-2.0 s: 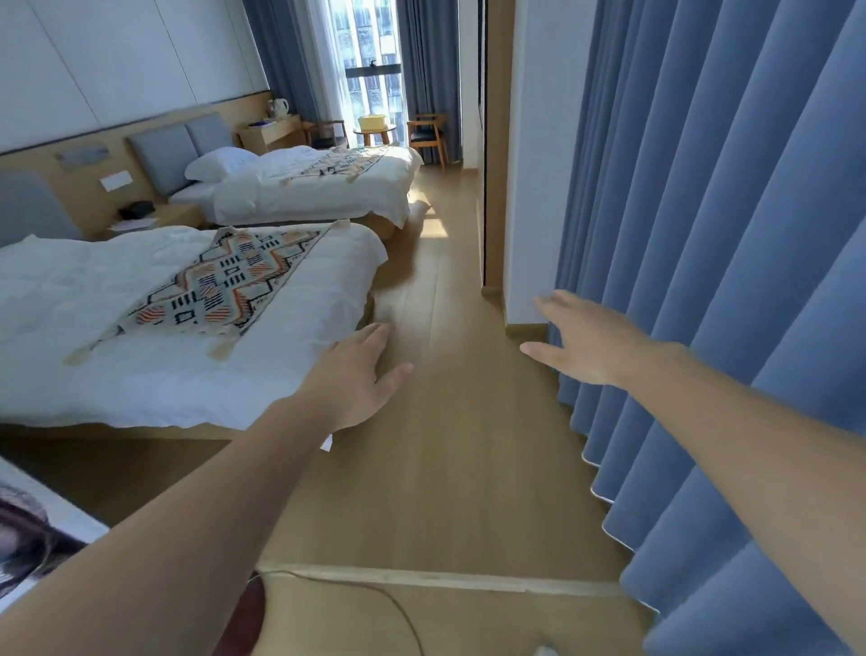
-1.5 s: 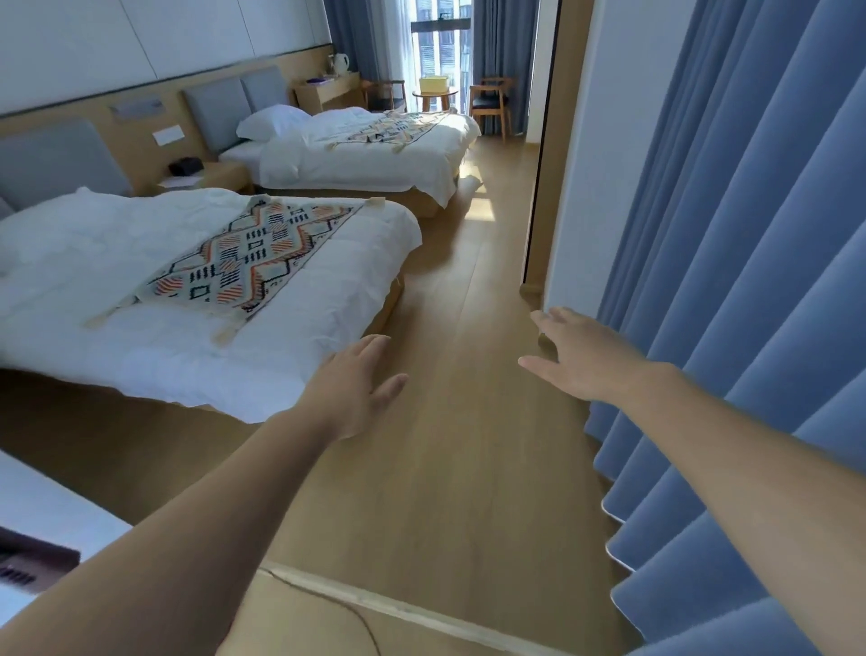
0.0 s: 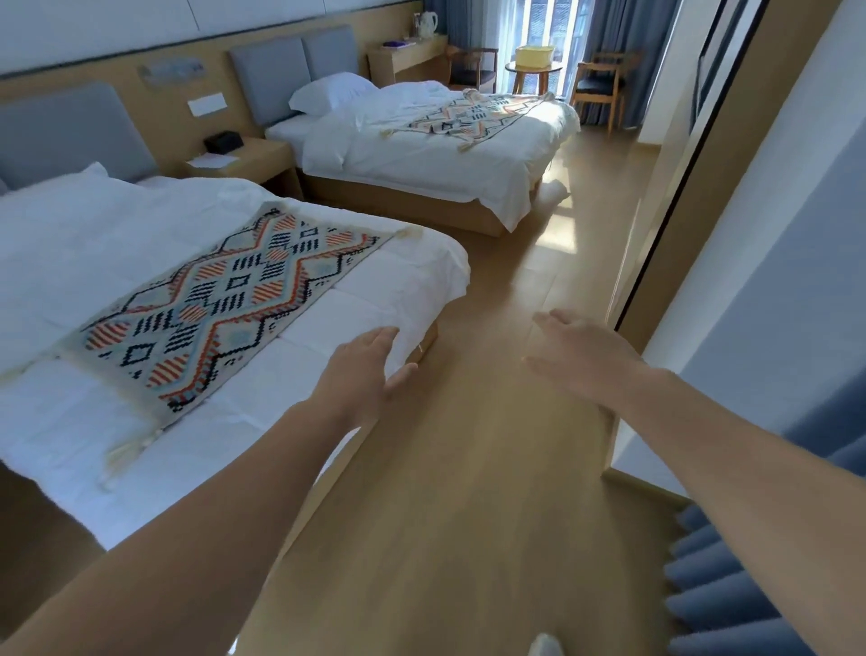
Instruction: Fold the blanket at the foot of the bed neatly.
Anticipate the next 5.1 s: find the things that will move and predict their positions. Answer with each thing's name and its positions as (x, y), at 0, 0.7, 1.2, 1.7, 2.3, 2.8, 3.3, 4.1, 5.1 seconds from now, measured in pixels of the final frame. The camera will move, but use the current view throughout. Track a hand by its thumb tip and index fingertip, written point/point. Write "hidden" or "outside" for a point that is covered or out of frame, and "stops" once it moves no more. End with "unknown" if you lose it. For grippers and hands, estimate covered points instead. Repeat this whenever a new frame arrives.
patterned woven blanket with tassels: (227, 295) (227, 295) (227, 295) (227, 295) (227, 295) (227, 295) (227, 295) (265, 293) (255, 283)
left hand: (412, 362)/(392, 322) (418, 256)/(398, 238) (391, 202)/(374, 191) (386, 181)/(367, 176) (359, 179)/(339, 179) (317, 180)/(301, 181) (312, 202)/(296, 203) (303, 232)/(288, 233) (291, 218)/(292, 218)
right hand: (523, 355)/(534, 315) (487, 227)/(486, 206) (439, 179)/(438, 167) (419, 160)/(412, 151) (382, 158)/(373, 155) (342, 155)/(335, 151) (325, 183)/(318, 182) (285, 207)/(278, 203) (309, 205)/(308, 207)

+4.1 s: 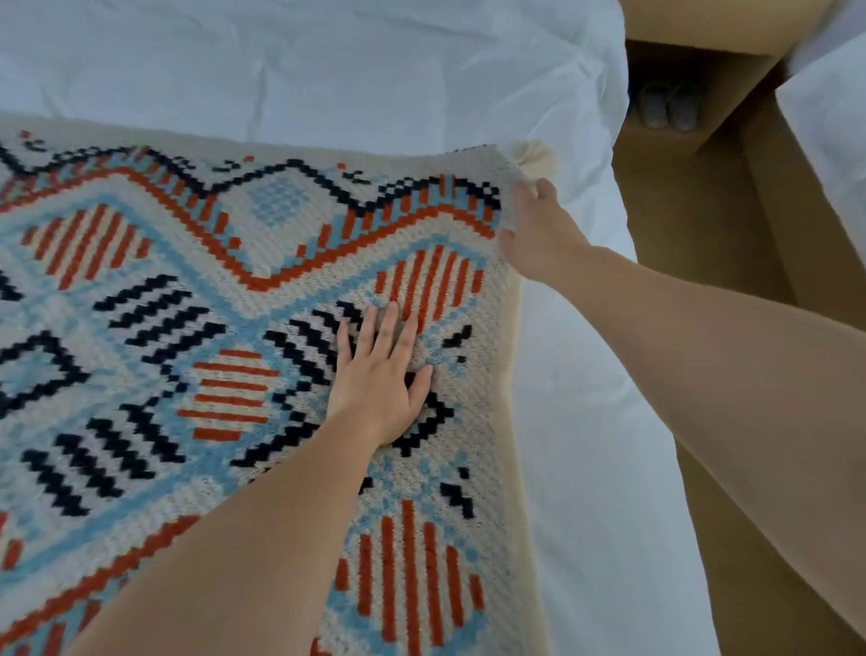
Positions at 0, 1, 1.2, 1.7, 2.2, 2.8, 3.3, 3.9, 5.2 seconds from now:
patterned woven blanket with tassels: (216, 372) (110, 393) (76, 409) outside outside (29, 548) (100, 558) (97, 583) (21, 576)
left hand: (429, 359)/(407, 310) (324, 384)/(339, 381) (327, 432)/(354, 410) (275, 548)/(294, 523) outside/(265, 640) outside outside outside outside
right hand: (508, 223)/(514, 188) (455, 408)/(439, 411) (392, 483)/(394, 378) (374, 579)/(371, 607) outside outside (494, 540)/(483, 494) (545, 558)/(525, 512) outside

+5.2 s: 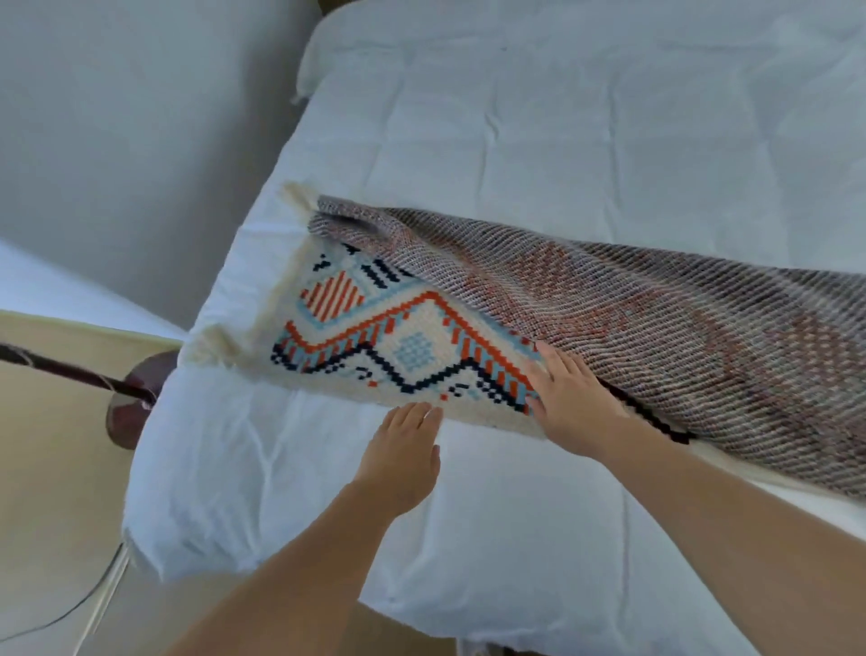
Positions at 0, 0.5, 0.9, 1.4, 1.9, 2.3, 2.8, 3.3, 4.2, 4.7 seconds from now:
patterned woven blanket with tassels: (622, 345) (622, 345) (511, 328) (517, 335) (512, 332) (509, 328) (491, 318) (486, 310) (462, 317) (479, 322)
left hand: (438, 435)/(439, 395) (404, 329)/(411, 305) (376, 278)/(398, 253) (415, 247)/(427, 226) (418, 258)/(421, 210) (385, 266)/(403, 237) (336, 275)/(357, 271) (269, 301)/(285, 300) (215, 355)/(232, 350) (238, 365)/(255, 359)
right hand: (528, 388)/(526, 351) (476, 336)/(464, 307) (443, 288)/(433, 256) (456, 254)/(455, 239) (451, 236)/(455, 242) (421, 257)/(441, 259) (382, 282)/(388, 272) (385, 320)/(369, 304) (404, 371)/(397, 338) (417, 381)/(410, 345)

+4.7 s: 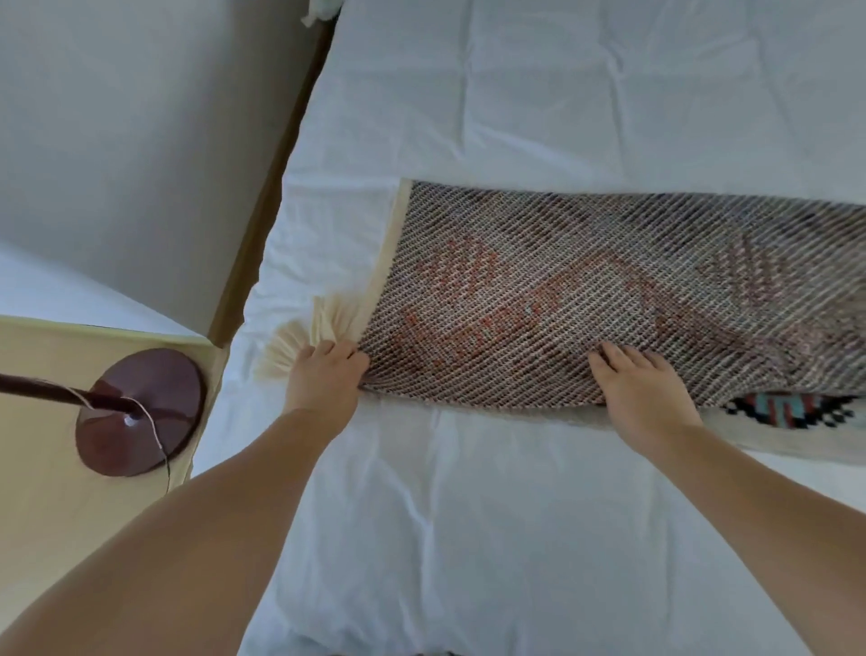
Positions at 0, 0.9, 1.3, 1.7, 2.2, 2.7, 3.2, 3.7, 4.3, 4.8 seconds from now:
patterned woven blanket with tassels: (649, 304) (716, 325) (738, 323) (740, 327) (778, 330) (829, 331) outside outside outside outside
left hand: (343, 380)/(361, 368) (739, 399)/(766, 347) (761, 405)/(779, 362) (798, 437)/(815, 382) outside outside outside outside outside outside
right hand: (615, 390)/(592, 340) (845, 403)/(828, 355) outside outside outside outside outside outside outside outside

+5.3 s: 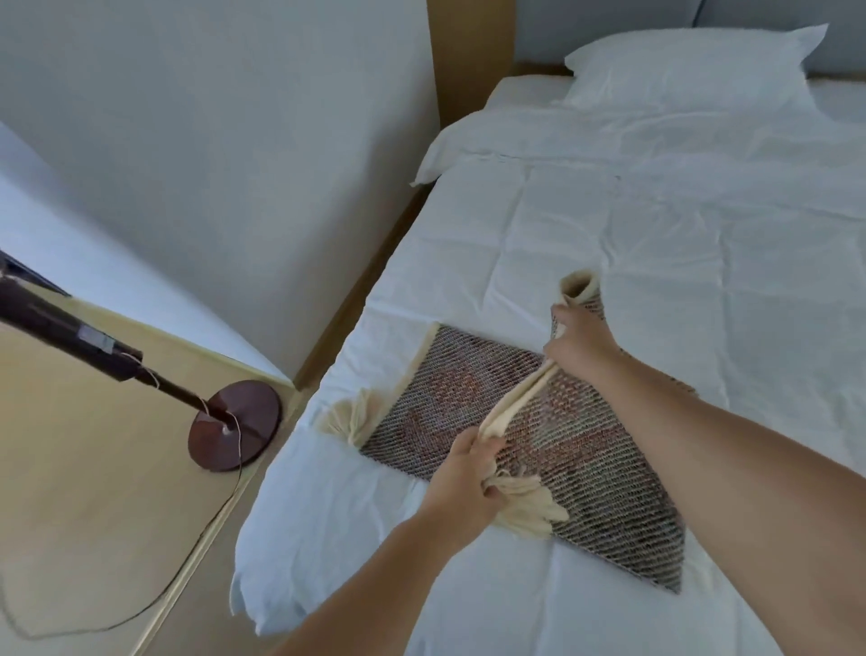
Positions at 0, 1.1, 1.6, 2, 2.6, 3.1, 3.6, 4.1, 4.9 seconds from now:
patterned woven blanket with tassels: (534, 436) (492, 408) (511, 433) (509, 429) (509, 429) (515, 426) (512, 422) (466, 403) (442, 405)
left hand: (495, 487)/(506, 437) (397, 423)/(399, 403) (461, 436)/(449, 399) (576, 492)/(573, 451) (619, 576)/(627, 543) (662, 557)/(647, 550) (591, 528)/(605, 517) (448, 452)/(473, 430) (376, 430)/(390, 406)
right hand: (551, 345)/(552, 323) (430, 342)/(446, 323) (489, 359)/(511, 340) (578, 386)/(602, 365) (603, 470)/(626, 444) (634, 433)/(650, 399) (615, 405)/(622, 370) (494, 342)/(502, 310) (406, 343)/(421, 323)

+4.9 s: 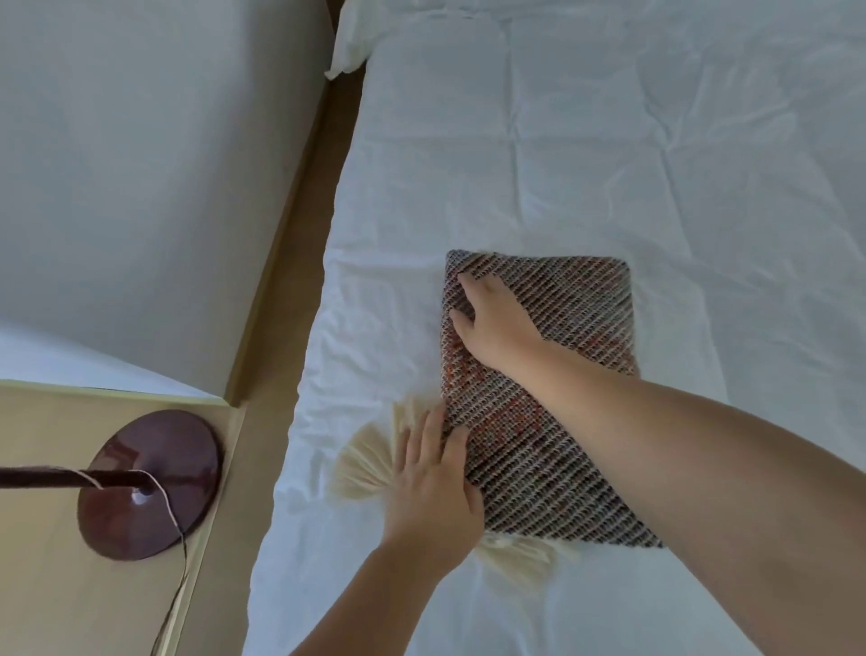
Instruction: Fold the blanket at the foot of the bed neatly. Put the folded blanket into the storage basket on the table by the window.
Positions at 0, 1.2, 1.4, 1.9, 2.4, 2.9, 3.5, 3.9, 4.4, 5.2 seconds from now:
patterned woven blanket with tassels: (541, 392) (538, 391) (538, 391) (538, 385) (634, 407) hidden hidden hidden hidden hidden
left hand: (464, 474)/(464, 421) (519, 324)/(492, 283) (510, 378)/(471, 333) (502, 334)/(470, 343) (606, 317)/(572, 303) unknown
right hand: (451, 306)/(462, 266) (568, 353)/(603, 319) (577, 452)/(616, 410) (599, 351)/(620, 345) (751, 377)/(756, 352) unknown

